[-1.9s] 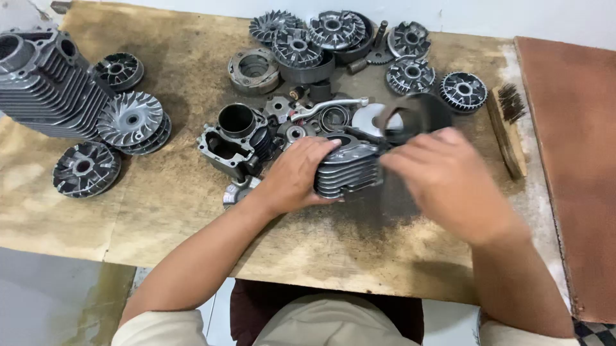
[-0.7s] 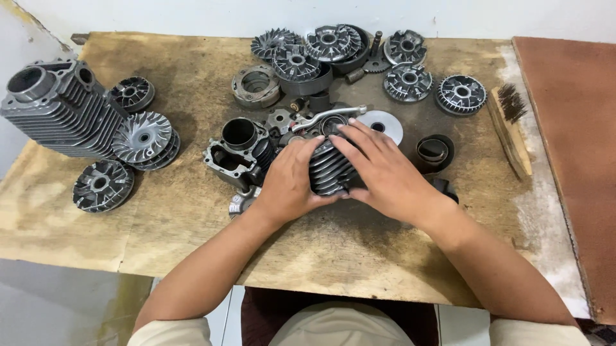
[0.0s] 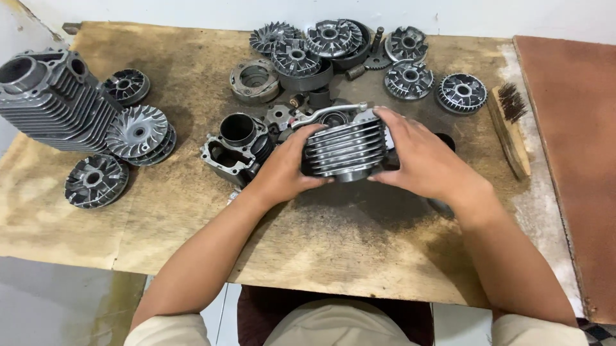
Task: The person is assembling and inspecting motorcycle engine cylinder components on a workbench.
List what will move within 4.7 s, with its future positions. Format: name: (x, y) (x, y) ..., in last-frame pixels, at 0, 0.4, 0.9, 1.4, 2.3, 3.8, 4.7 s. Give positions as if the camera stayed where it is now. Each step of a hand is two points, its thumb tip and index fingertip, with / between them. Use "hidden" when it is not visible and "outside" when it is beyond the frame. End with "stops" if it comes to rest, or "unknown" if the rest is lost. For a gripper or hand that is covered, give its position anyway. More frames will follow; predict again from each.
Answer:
silver finned engine cylinder block: (346, 149) (341, 160) (346, 159) (346, 156) (340, 151) (332, 144) (344, 151)
brown and black sandpaper roll: (444, 144) (444, 144) (444, 144) (441, 127) (437, 96) (368, 100) (423, 96)
left hand: (331, 184)/(322, 126) (327, 192)/(328, 136) (337, 191)/(329, 126) (328, 182)/(323, 134) (324, 182)/(324, 133) (332, 186)/(334, 135) (334, 187)/(337, 138)
right hand: (376, 181)/(378, 110) (365, 181)/(353, 124) (377, 177)/(369, 125) (393, 165)/(390, 128) (420, 146)/(398, 130) (351, 159)/(341, 152) (409, 152)/(393, 135)

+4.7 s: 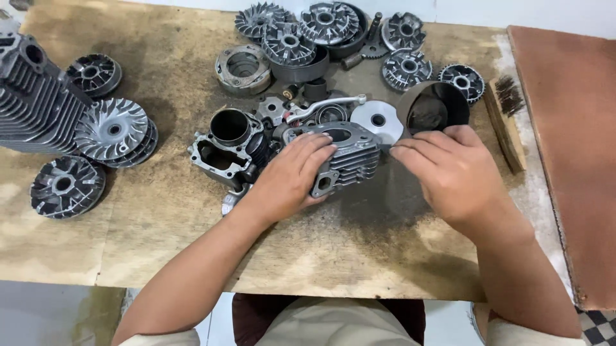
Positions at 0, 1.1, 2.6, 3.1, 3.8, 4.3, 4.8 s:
silver finned engine cylinder block: (339, 156) (344, 166) (338, 166) (332, 167) stops
brown and black sandpaper roll: (433, 109) (402, 141) (396, 146) (398, 145) (399, 150) (393, 147) (416, 142)
left hand: (326, 192)/(332, 144) (319, 203)/(334, 157) (326, 213)/(334, 168) (317, 216)/(334, 171) (316, 215)/(333, 173) (321, 213)/(330, 173) (314, 215)/(318, 166)
right hand: (412, 165)/(396, 147) (374, 190)/(362, 185) (360, 206)/(339, 194) (360, 199)/(344, 186) (365, 202)/(346, 191) (364, 197)/(348, 191) (393, 185)/(374, 186)

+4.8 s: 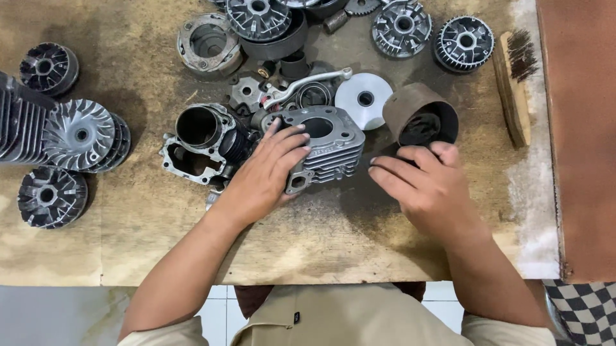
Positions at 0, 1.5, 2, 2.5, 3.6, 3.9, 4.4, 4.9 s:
brown and black sandpaper roll: (421, 116) (393, 124) (427, 113) (391, 124) (393, 131) stops
left hand: (308, 197)/(307, 147) (316, 188)/(319, 147) (311, 191)/(313, 145) (316, 194)/(317, 147) (316, 194)/(318, 147) (313, 193)/(319, 147) (316, 189)/(318, 147) (317, 183)/(318, 147)
right hand: (390, 172)/(370, 170) (347, 193)/(327, 180) (397, 165)/(375, 164) (355, 192)/(334, 183) (344, 199)/(325, 184) (343, 196)/(324, 182) (351, 196)/(334, 179) (345, 193)/(330, 180)

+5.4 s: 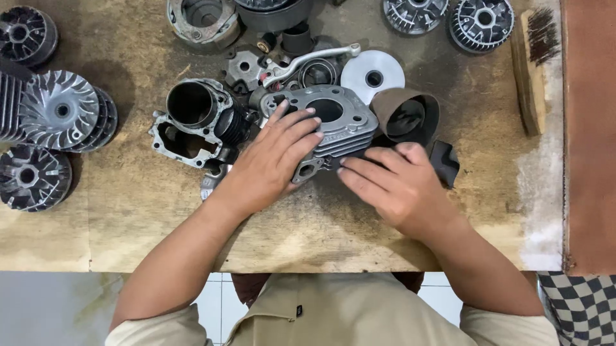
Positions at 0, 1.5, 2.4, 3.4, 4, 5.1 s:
brown and black sandpaper roll: (405, 116) (404, 114) (402, 123) (404, 125) (432, 113) (403, 119)
left hand: (318, 182)/(321, 132) (316, 173)/(321, 134) (317, 180)/(321, 132) (318, 174)/(321, 129) (318, 182)/(320, 130) (299, 181)/(323, 131)
right hand: (361, 188)/(337, 171) (359, 185)/(345, 173) (345, 186)/(328, 175) (347, 196)/(331, 184) (392, 170)/(377, 170) (362, 191)/(348, 173)

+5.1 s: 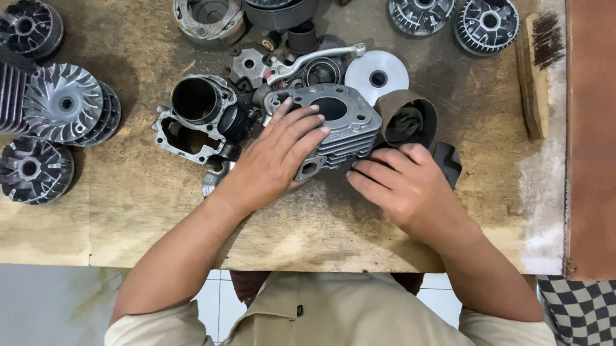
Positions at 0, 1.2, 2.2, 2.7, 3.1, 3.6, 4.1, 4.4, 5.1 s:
silver finned engine cylinder block: (330, 127) (323, 125) (323, 123) (323, 120) (323, 120) (327, 121) (328, 131) (327, 134) (325, 143)
brown and black sandpaper roll: (405, 117) (415, 151) (446, 110) (441, 99) (440, 99) (457, 93) (490, 82) (485, 83) (455, 91)
left hand: (301, 179)/(326, 128) (317, 161)/(303, 102) (316, 161)/(296, 94) (316, 161)/(301, 98) (314, 162)/(303, 106) (318, 166)/(308, 115) (316, 183)/(315, 132) (315, 190)/(321, 145) (309, 196)/(331, 155)
right hand: (363, 188)/(350, 171) (380, 170)/(381, 156) (369, 157)/(344, 135) (358, 164)/(334, 150) (357, 163)/(336, 149) (381, 158)/(354, 147) (427, 150)/(386, 136) (431, 144)/(383, 133) (399, 154)/(366, 134)

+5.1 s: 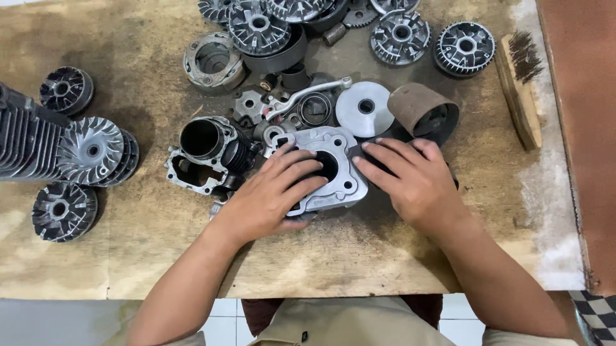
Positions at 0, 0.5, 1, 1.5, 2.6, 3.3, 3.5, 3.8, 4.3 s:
silver finned engine cylinder block: (320, 170) (317, 160) (316, 159) (316, 160) (319, 156) stops
brown and black sandpaper roll: (423, 113) (436, 104) (421, 124) (424, 108) (425, 108) (428, 125) (428, 121) (432, 126) (442, 139)
left hand: (310, 221)/(324, 179) (313, 206)/(320, 170) (322, 203)/(322, 169) (322, 200)/(321, 170) (321, 197)/(322, 168) stops
right hand: (382, 173)/(352, 158) (388, 165)/(356, 151) (366, 164)/(335, 144) (373, 162)/(341, 143) (373, 165)/(352, 155) (377, 177)/(345, 164) (377, 175)/(344, 162) (389, 175)/(353, 163) (394, 190)/(368, 180)

